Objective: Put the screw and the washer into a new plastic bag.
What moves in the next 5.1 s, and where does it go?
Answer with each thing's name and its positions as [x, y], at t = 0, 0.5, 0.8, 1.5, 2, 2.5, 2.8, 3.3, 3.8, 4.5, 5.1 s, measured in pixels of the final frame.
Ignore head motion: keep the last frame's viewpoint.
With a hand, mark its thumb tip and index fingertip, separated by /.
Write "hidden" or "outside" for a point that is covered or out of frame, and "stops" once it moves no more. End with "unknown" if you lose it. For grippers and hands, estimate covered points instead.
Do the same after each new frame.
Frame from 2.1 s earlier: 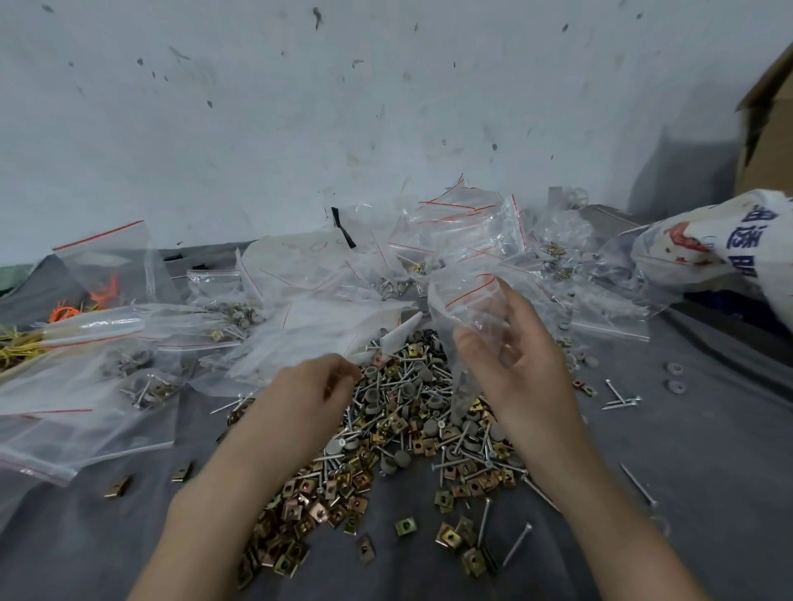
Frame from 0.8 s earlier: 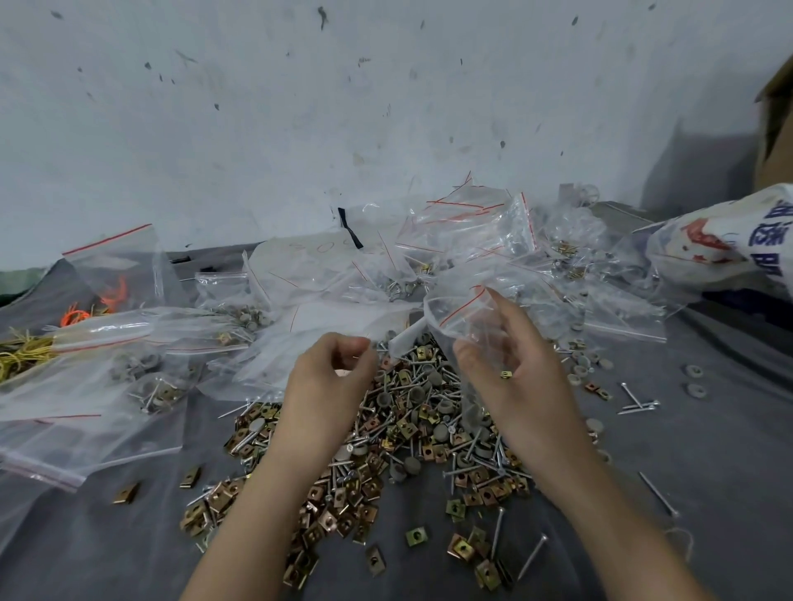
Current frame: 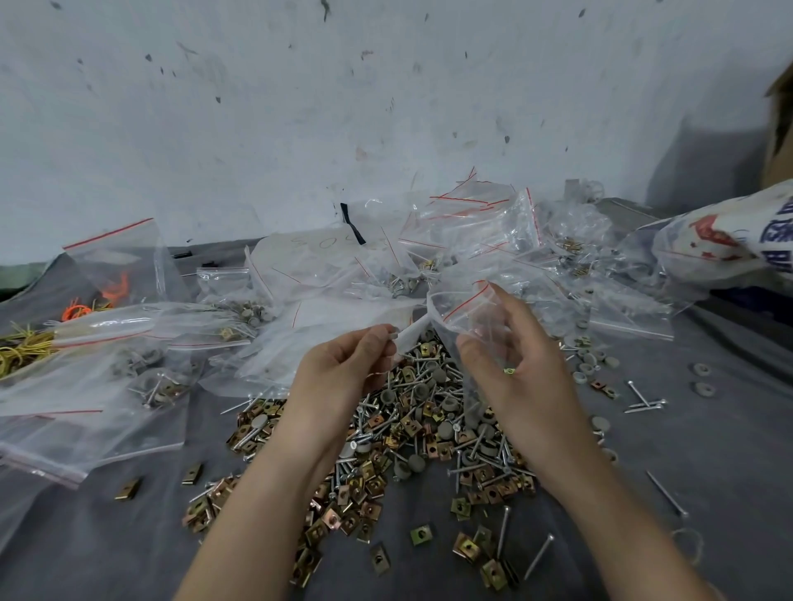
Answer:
clear zip bag with red stripe: [472, 342] [471, 342] [470, 342] [472, 340] [469, 342] [465, 344] [457, 348] [464, 338] [478, 336] [488, 333] [499, 339]
gray round washer: [390, 332] [390, 332] [397, 341] [394, 332] [371, 317] [388, 284] [436, 274] hidden hidden hidden hidden
left hand: [381, 329]/[401, 334] [380, 334]/[396, 330] [395, 339]/[401, 324] [389, 333]/[403, 323] [379, 320]/[389, 316] [385, 283]/[391, 288] [436, 269]/[438, 269] [367, 268]/[382, 269] [417, 411]/[411, 378] [426, 413]/[424, 405] [438, 382]/[437, 362]
right hand: [461, 338]/[481, 281] [458, 337]/[477, 280] [458, 337]/[477, 280] [461, 336]/[480, 281] [456, 337]/[475, 282] [453, 339]/[474, 282] [444, 341]/[462, 277] [463, 325]/[470, 282] [490, 306]/[496, 272] [515, 300]/[512, 270] [514, 303]/[518, 276]

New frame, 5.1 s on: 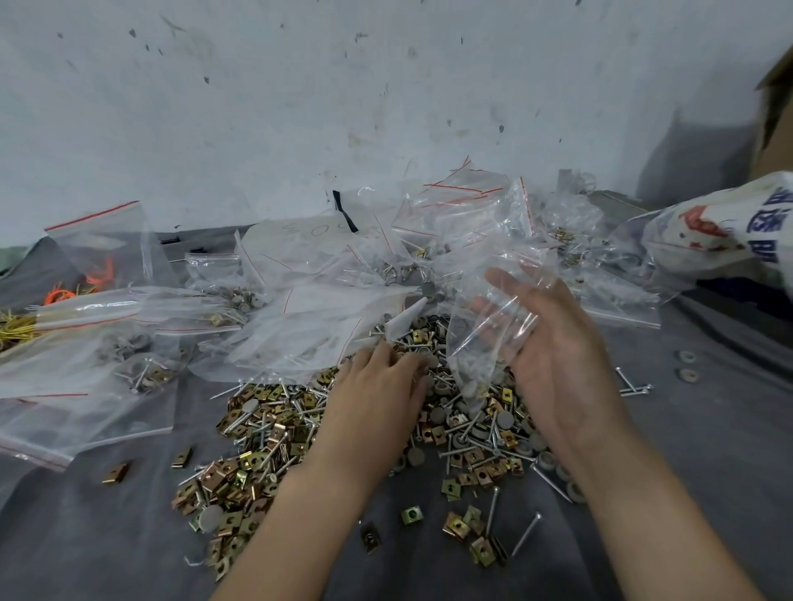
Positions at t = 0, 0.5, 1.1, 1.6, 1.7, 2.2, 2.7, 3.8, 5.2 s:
clear zip bag with red stripe: [491, 322] [492, 312] [485, 314] [485, 315] [485, 315] [486, 315] [486, 315] [477, 316] [469, 323]
gray round washer: hidden [416, 323] [403, 305] [405, 316] [404, 317] [409, 315] [421, 329] [387, 264] hidden
left hand: [429, 367]/[429, 347] [416, 325]/[422, 319] [408, 317]/[415, 297] [413, 333]/[413, 301] [413, 332]/[413, 304] [415, 325]/[422, 300] [428, 334]/[439, 313] [380, 272]/[387, 252] [422, 291]/[429, 248]
right hand: [507, 286]/[511, 260] [505, 300]/[512, 256] [490, 299]/[514, 262] [494, 299]/[509, 261] [495, 299]/[508, 260] [494, 298]/[507, 259] [499, 301]/[508, 259] [473, 309]/[495, 253] [467, 313]/[487, 254]

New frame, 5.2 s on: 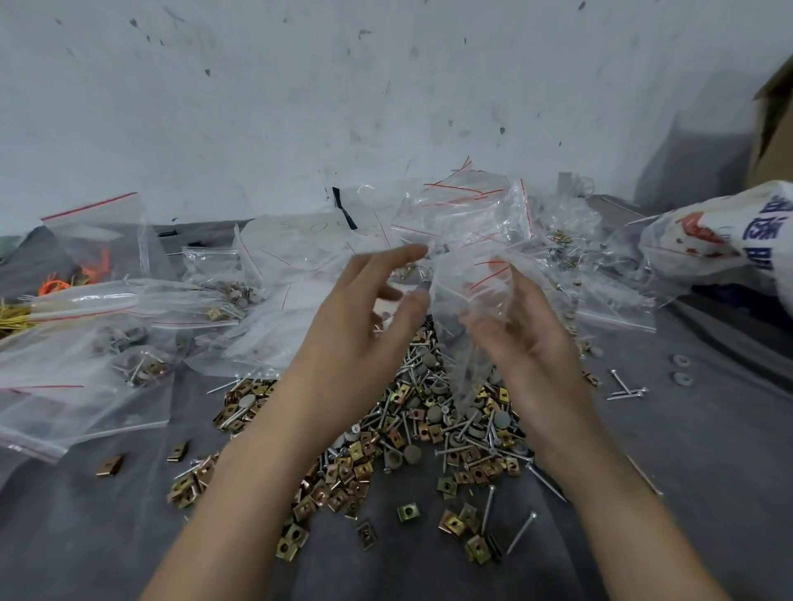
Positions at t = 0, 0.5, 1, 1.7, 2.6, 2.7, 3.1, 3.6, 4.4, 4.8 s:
clear zip bag with red stripe: [470, 322] [445, 367] [496, 320] [491, 326] [483, 329] [483, 328] [481, 329] [479, 329] [480, 336] [487, 330]
gray round washer: hidden hidden hidden hidden [402, 347] [400, 351] [400, 348] [384, 335] hidden hidden
left hand: [424, 290]/[432, 247] [447, 290]/[458, 276] [419, 363]/[420, 365] [410, 383]/[422, 391] [403, 368]/[410, 336] [407, 368]/[413, 335] [410, 365]/[418, 332] [385, 345]/[400, 316] [438, 237]/[445, 219] [414, 350]/[421, 343]
right hand: [468, 312]/[489, 255] [439, 339]/[443, 282] [481, 316]/[506, 263] [480, 327]/[487, 284] [469, 325]/[482, 276] [468, 325]/[483, 275] [469, 326]/[484, 273] [468, 326]/[487, 270] [466, 324]/[490, 268] [479, 322]/[495, 269]

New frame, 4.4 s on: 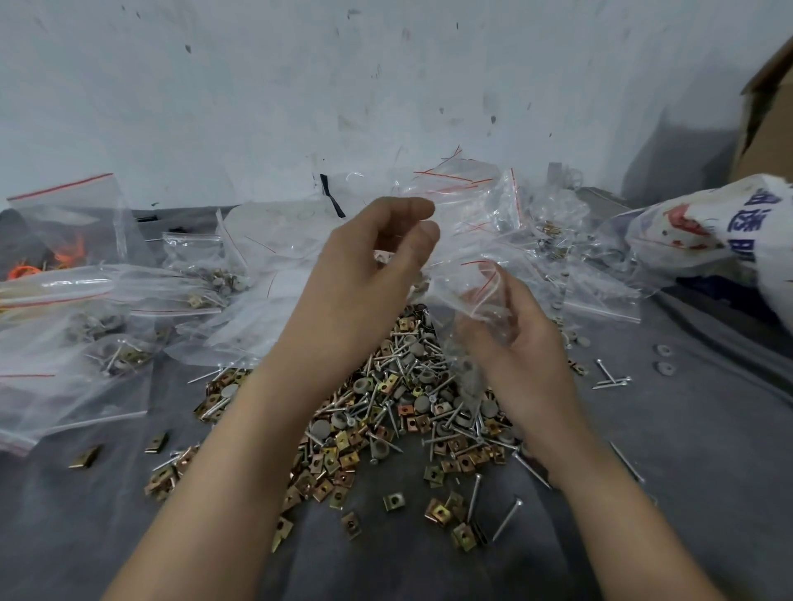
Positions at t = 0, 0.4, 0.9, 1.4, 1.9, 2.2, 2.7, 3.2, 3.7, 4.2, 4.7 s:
gray round washer: hidden hidden hidden hidden [385, 313] [383, 316] [388, 325] [380, 321] [364, 310] hidden hidden
left hand: [427, 222]/[434, 203] [402, 339]/[409, 331] [435, 401]/[426, 378] [428, 376]/[425, 367] [381, 319]/[397, 305] [388, 331]/[398, 301] [387, 332]/[401, 314] [381, 325]/[376, 286] [353, 307]/[358, 294] [455, 246]/[448, 198] [361, 316]/[361, 294]
right hand: [455, 312]/[480, 255] [467, 310]/[484, 257] [472, 310]/[484, 256] [467, 310]/[481, 256] [468, 310]/[482, 257] [470, 309]/[487, 253] [467, 309]/[481, 254] [466, 309]/[480, 256] [459, 311]/[478, 253] [441, 324]/[474, 253] [470, 302]/[499, 241]

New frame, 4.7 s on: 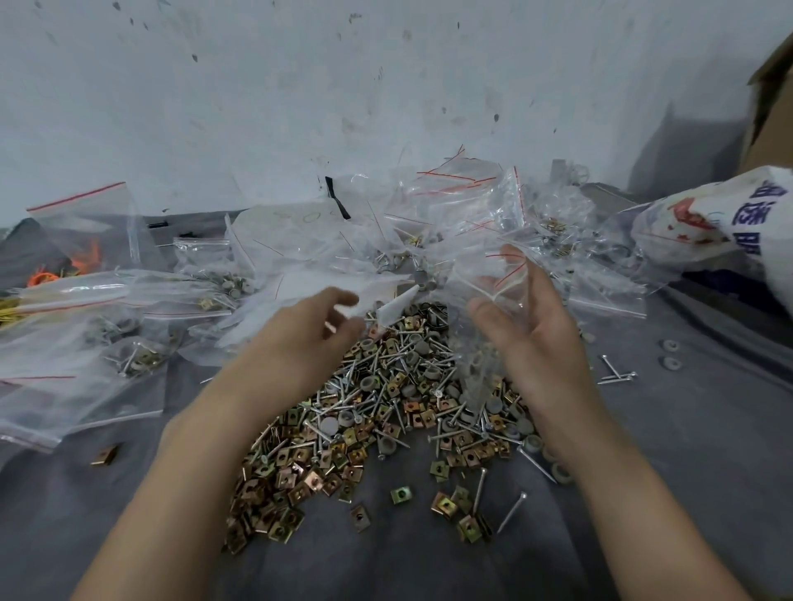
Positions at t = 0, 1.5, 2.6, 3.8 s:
clear zip bag with red stripe: [486, 320] [461, 292] [462, 300] [449, 313]
silver screw: hidden hidden [361, 295] [332, 272]
left hand: [366, 315]/[366, 294] [337, 323]/[353, 327] [341, 292]/[353, 284] [327, 283]/[337, 274]
right hand: [471, 299]/[500, 239] [453, 269]/[491, 201] [448, 281]/[481, 219] [432, 297]/[465, 227]

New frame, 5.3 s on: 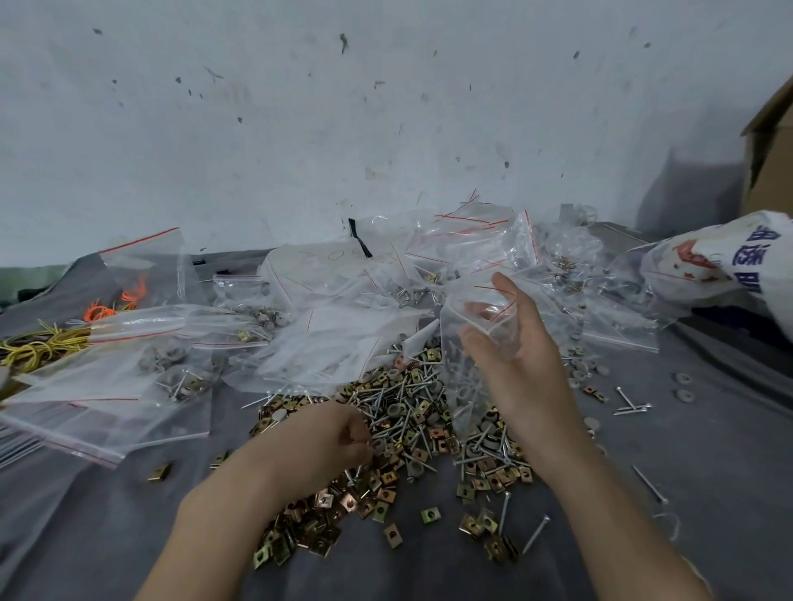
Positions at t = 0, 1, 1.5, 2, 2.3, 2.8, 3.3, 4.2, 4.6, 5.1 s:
silver screw: hidden [389, 349] [393, 348] [376, 324] [374, 301] [445, 276] hidden hidden hidden hidden
silver screw: hidden hidden hidden hidden hidden hidden hidden [376, 367] [388, 357] [346, 335]
left hand: [375, 446]/[367, 447] [370, 355]/[373, 342] [373, 351]/[381, 338] [387, 338]/[397, 335] [369, 293]/[385, 307] [432, 269]/[437, 279] [381, 399]/[382, 403] [364, 358]/[370, 363] [366, 358]/[374, 351] [365, 340]/[364, 326]
right hand: [466, 329]/[492, 274] [464, 330]/[491, 274] [464, 330]/[490, 275] [458, 333]/[484, 275] [451, 334]/[479, 276] [438, 334]/[477, 273] unknown

